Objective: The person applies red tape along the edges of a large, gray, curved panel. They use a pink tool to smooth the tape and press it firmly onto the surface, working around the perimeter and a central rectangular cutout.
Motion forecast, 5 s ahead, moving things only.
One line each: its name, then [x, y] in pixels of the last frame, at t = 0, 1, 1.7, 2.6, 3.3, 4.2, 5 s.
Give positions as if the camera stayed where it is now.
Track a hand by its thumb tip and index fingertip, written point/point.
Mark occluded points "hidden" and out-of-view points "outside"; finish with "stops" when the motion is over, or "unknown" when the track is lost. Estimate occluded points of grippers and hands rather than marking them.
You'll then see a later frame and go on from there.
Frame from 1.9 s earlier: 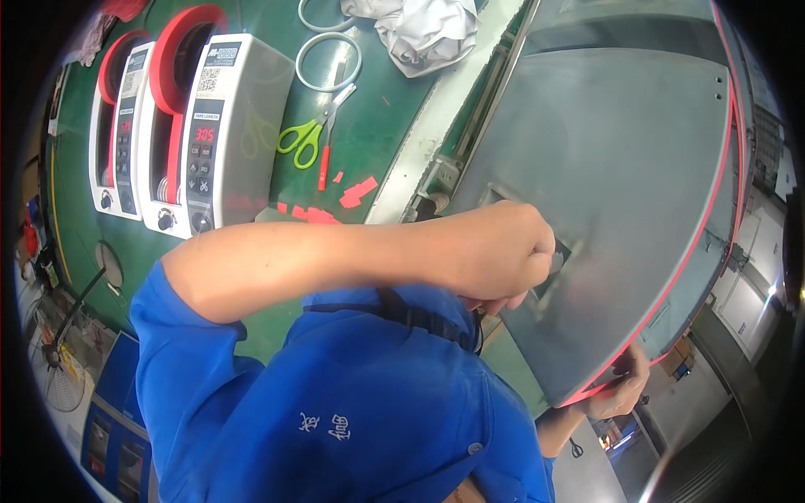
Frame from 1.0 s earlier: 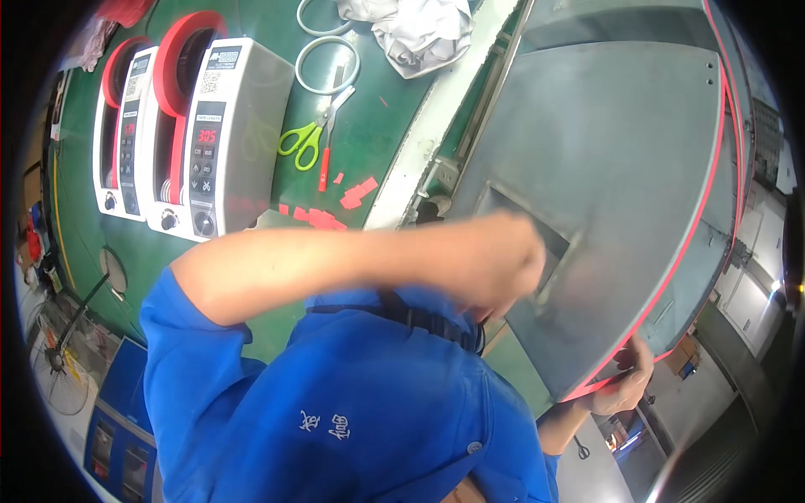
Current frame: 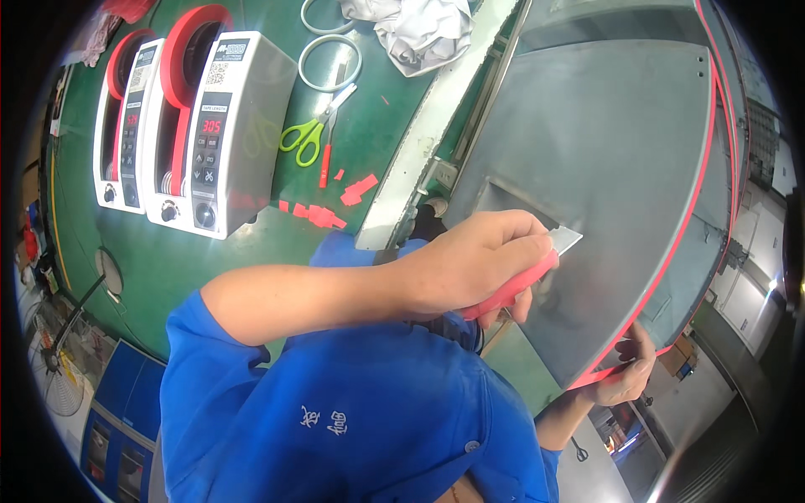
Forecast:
red utility knife: [518, 282] [530, 251] [547, 249] [543, 249] [530, 269] [544, 257] [538, 267]
left hand: [557, 244]/[551, 269] [543, 234]/[526, 260] [540, 241]/[519, 267] [576, 206]/[572, 233] [568, 225]/[562, 252] [534, 262]/[534, 242] [534, 264]/[535, 250]

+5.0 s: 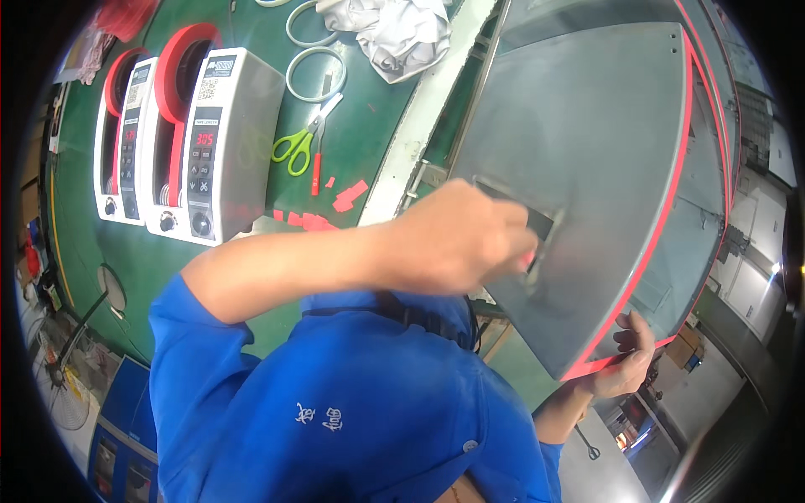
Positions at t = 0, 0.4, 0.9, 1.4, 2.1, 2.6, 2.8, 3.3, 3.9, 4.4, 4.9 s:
red utility knife: [526, 259] [532, 243] [524, 262] [478, 189] [506, 202] [479, 228] [478, 406] [600, 376] [617, 303] [625, 263] [624, 259]
left hand: [522, 256]/[522, 242] [517, 247]/[524, 231] [515, 253]/[521, 239] [503, 210]/[501, 203] [553, 187]/[548, 203] [523, 208]/[523, 211] [514, 395]/[526, 352] [600, 389]/[625, 364] [638, 350]/[660, 335] [671, 346]/[686, 318] [676, 336]/[685, 308]
right hand: [643, 352]/[635, 312] [641, 353]/[634, 314] [642, 352]/[635, 313] [644, 351]/[635, 312] [645, 342]/[640, 305] [637, 334]/[637, 316] [583, 365]/[617, 369] [581, 374]/[604, 361] [618, 304]/[617, 294] [628, 267]/[621, 262] [623, 264]/[623, 259]

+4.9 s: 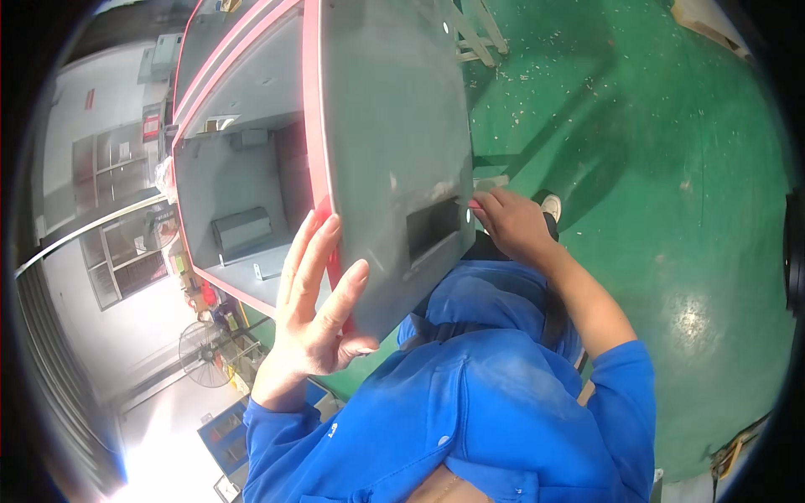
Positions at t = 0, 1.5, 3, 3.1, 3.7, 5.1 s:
left hand: [383, 353]/[369, 261] [370, 344]/[404, 252] [377, 356]/[413, 292] [377, 356]/[415, 290] [376, 357]/[415, 286] [373, 355]/[410, 280]

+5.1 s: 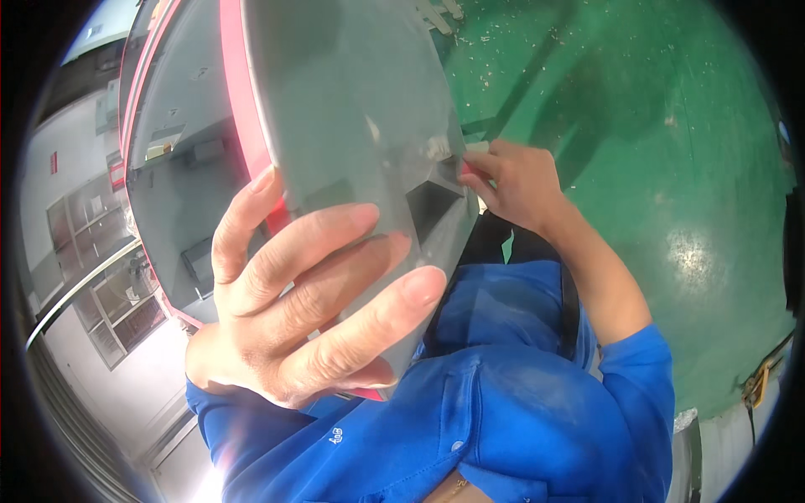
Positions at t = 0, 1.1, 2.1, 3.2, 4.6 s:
red utility knife: [467, 169] [468, 158] [475, 162] [480, 157] [479, 170]
left hand: [396, 401]/[436, 272] [414, 381]/[461, 270] [405, 369]/[447, 254] [408, 378]/[428, 246] [400, 390]/[422, 253]
right hand: [470, 178]/[478, 171] [473, 165]/[478, 156] [481, 170]/[482, 157] [483, 168]/[482, 149] [476, 179]/[481, 164]

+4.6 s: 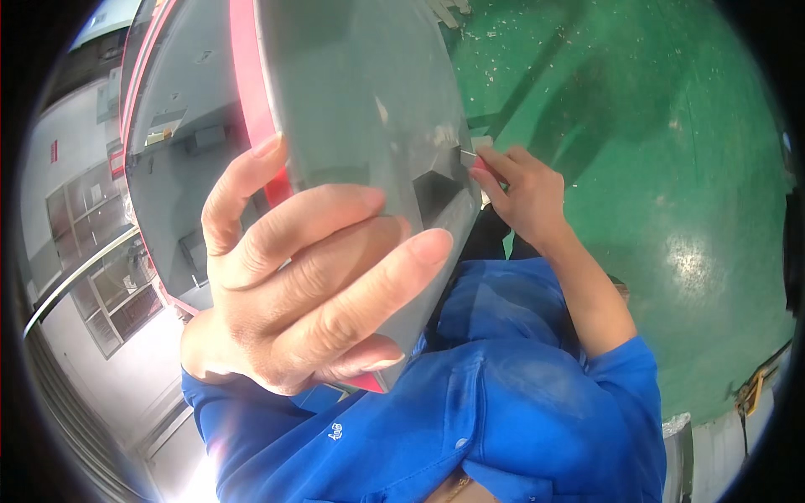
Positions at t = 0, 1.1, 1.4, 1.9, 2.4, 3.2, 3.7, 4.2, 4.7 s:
red utility knife: [482, 163] [484, 161] [484, 159] [481, 166] [484, 160] [480, 173] [479, 171] [490, 177] [517, 157]
right hand: [478, 172]/[484, 157] [481, 173]/[487, 155] [482, 170]/[488, 155] [479, 174]/[486, 160] [479, 168]/[487, 156] [474, 176]/[484, 166] [470, 178]/[479, 167] [485, 178]/[493, 168] [511, 160]/[514, 152]

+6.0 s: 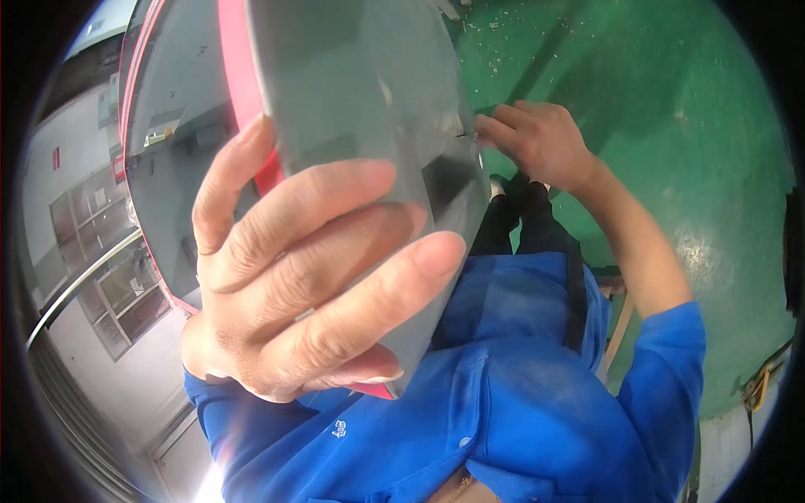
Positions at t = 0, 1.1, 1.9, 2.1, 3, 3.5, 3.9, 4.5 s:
red utility knife: [482, 136] [510, 154] [506, 189] [495, 205] [492, 226] [512, 149] [590, 119] [494, 150]
left hand: [403, 403]/[448, 243] [381, 375]/[424, 288] [417, 384]/[452, 349] [404, 361]/[437, 340] [420, 372]/[409, 324] [419, 387]/[414, 321] [417, 389]/[422, 319] [421, 394]/[423, 322]
right hand: [487, 143]/[493, 135] [508, 164]/[510, 160] [508, 196]/[507, 188] [505, 212]/[504, 201] [486, 223]/[456, 227] [514, 98]/[472, 109] [595, 98]/[566, 87] [497, 157]/[496, 139]

